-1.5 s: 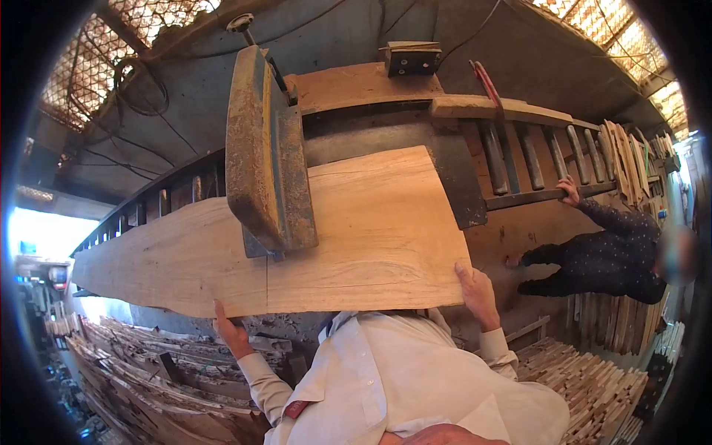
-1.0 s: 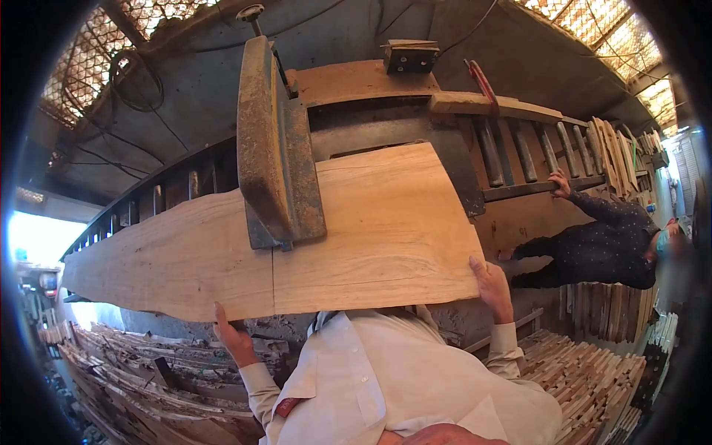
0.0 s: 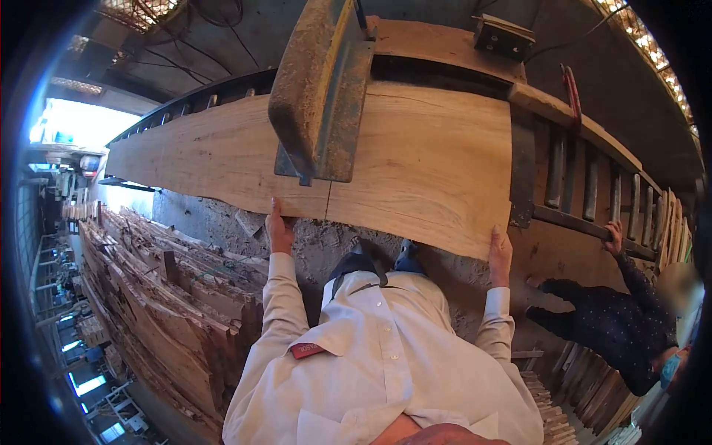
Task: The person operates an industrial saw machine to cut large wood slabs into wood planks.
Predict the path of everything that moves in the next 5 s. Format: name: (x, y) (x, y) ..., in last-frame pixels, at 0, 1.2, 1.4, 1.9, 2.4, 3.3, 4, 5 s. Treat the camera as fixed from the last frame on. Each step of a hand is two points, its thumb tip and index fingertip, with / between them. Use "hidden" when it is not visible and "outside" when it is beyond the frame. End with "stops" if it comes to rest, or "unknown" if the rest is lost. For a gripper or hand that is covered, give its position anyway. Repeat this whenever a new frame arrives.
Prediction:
long wood slab: (247, 154) (235, 159) (234, 158) (238, 157) (220, 166) (238, 158) (239, 159) (233, 165)
left hand: (274, 199)/(280, 196) (270, 200)/(282, 198) (256, 199)/(269, 196) (256, 197)/(264, 194) (251, 197)/(260, 195) (252, 197)/(261, 196) (251, 200)/(261, 201) (241, 203)/(254, 198)

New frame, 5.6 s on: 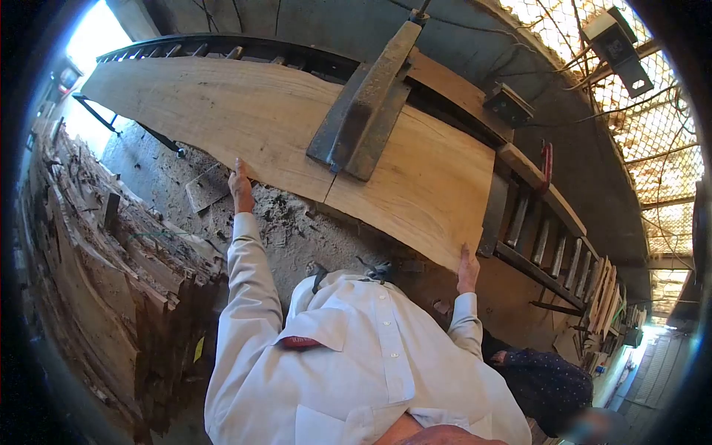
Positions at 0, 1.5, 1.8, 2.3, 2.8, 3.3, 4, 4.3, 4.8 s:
long wood slab: (250, 116) (281, 113) (231, 98) (225, 102) (231, 109) (227, 104) (293, 110) (317, 118) (350, 114)
wide squarish wood board: hidden (488, 203) (492, 204) (510, 256) (538, 260) (547, 257) (542, 260) stops
left hand: (237, 159)/(245, 163) (265, 180)/(257, 157) (262, 181)/(255, 158) (254, 161)/(257, 159) (268, 166)/(259, 162) (258, 167)/(263, 169) (368, 210)/(375, 213) (415, 213)/(419, 212) (432, 213)/(436, 217)
right hand: (466, 244)/(464, 246) (464, 265)/(451, 253) (471, 271)/(460, 261) (512, 330)/(505, 319) (513, 323)/(524, 326) (518, 322)/(512, 308) (446, 236)/(430, 236) (477, 236)/(465, 235) (495, 234)/(483, 245)

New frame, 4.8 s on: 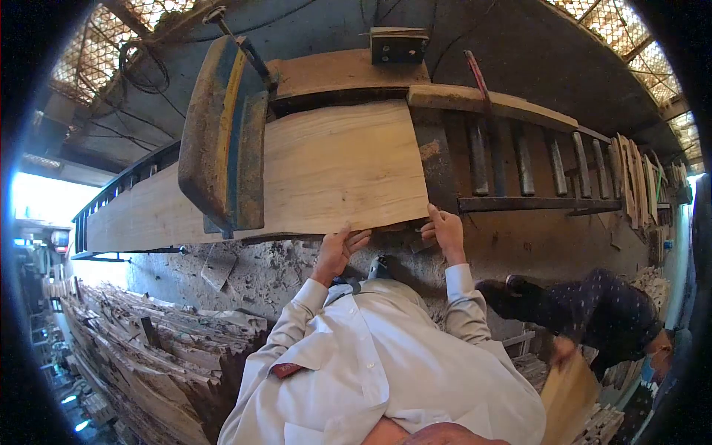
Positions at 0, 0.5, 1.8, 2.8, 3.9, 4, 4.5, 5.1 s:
long wood slab: (211, 200) (190, 202) (172, 211) (157, 221) (161, 214) (167, 211) (186, 201) (186, 205)
left hand: (346, 224)/(357, 223) (346, 222)/(360, 230) (174, 237)/(185, 242) (171, 235)/(186, 233) (174, 234)/(187, 235) (179, 230)/(190, 229) (176, 229)/(190, 231) (185, 234)/(198, 234)
right hand: (431, 206)/(427, 222) (392, 220)/(389, 230) (407, 182)/(419, 173) (394, 181)/(410, 184) (401, 181)/(419, 181) (405, 180)/(420, 176) (392, 178)/(420, 174) (393, 181)/(423, 175)

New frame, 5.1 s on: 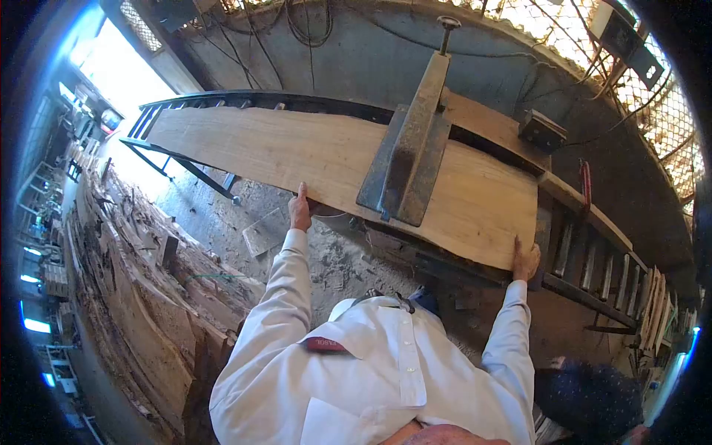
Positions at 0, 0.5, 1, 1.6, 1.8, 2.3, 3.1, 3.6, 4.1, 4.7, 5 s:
long wood slab: (328, 158) (332, 186) (334, 214) (327, 214) (336, 227) (363, 258) (414, 296) (350, 245) (325, 248) (313, 270) (310, 260)
left hand: (301, 184)/(311, 192) (297, 210)/(303, 214) (296, 237)/(304, 238) (376, 295)/(385, 297) (387, 308)/(394, 305) (385, 318)/(388, 315) (383, 289)/(394, 281) (304, 272)/(299, 274) (293, 263)/(302, 260) (283, 289)/(286, 289) (291, 285)/(293, 286)
right hand: (517, 237)/(534, 243) (510, 280)/(526, 285) (510, 320)/(509, 321) (510, 322)/(505, 322) (502, 334)/(498, 335) (517, 368)/(514, 357) (558, 373)/(541, 355) (549, 332)/(547, 322) (534, 361)/(539, 350) (477, 356)/(472, 353) (471, 364)/(467, 357)

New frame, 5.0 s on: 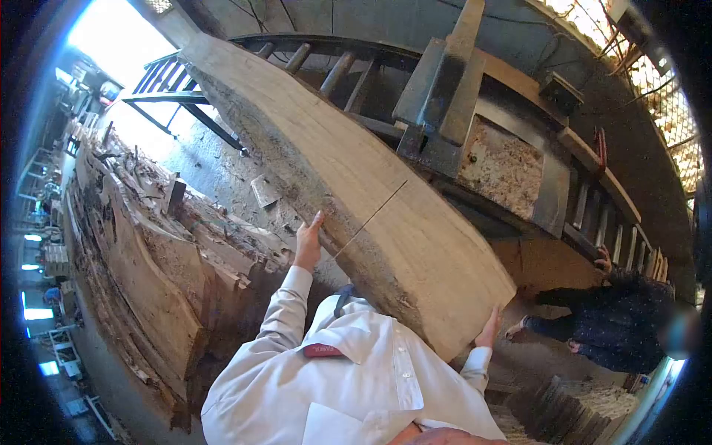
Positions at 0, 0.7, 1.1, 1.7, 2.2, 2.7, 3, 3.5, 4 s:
long wood slab: (339, 187) (411, 177) (415, 154) (384, 116) (353, 104) (347, 89) (369, 89) (382, 96) (442, 105)
left hand: (318, 213)/(318, 215) (372, 202)/(376, 204) (386, 178)/(390, 181) (348, 150)/(354, 159) (318, 114)/(289, 132) (322, 97)/(296, 117) (326, 96)/(298, 118) (334, 110)/(314, 121) (342, 103)/(338, 113)
right hand: (499, 306)/(493, 302) (541, 293)/(534, 291) (549, 254)/(542, 256) (539, 238)/(545, 247) (552, 216)/(562, 230) (552, 205)/(550, 211) (548, 198)/(558, 218) (551, 194)/(555, 198) (554, 199)/(556, 201)

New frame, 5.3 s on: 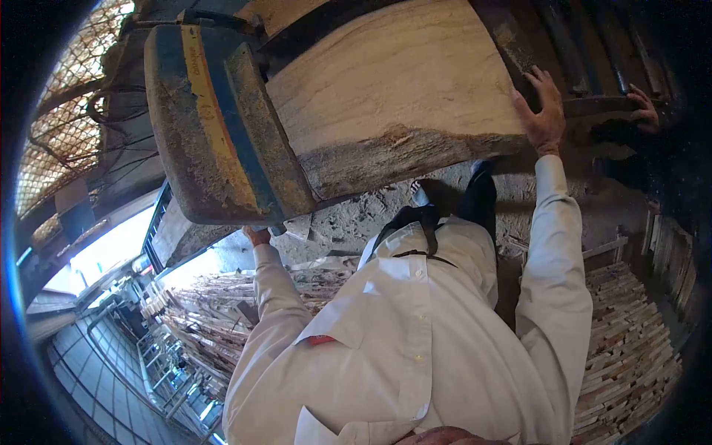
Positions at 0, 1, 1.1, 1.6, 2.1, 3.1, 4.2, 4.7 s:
long wood slab: (295, 128) (233, 187) (232, 188) (231, 186) (228, 193) (206, 212) (200, 224) (194, 226)
short bark-edged wood board: hidden hidden hidden hidden hidden (399, 102) (573, 94) (575, 100)
left hand: (252, 216)/(251, 211) (238, 209)/(252, 204) (242, 207)/(255, 205) (238, 210)/(252, 208) (248, 212)/(263, 211) (251, 213)/(264, 209) (257, 217)/(266, 210) (260, 219)/(265, 213)
right hand: (514, 92)/(529, 73) (511, 92)/(525, 73) (511, 92)/(525, 72) (511, 92)/(525, 73) (539, 100)/(541, 87) (468, 155)/(458, 145) (605, 172)/(613, 165) (435, 212)/(432, 200)

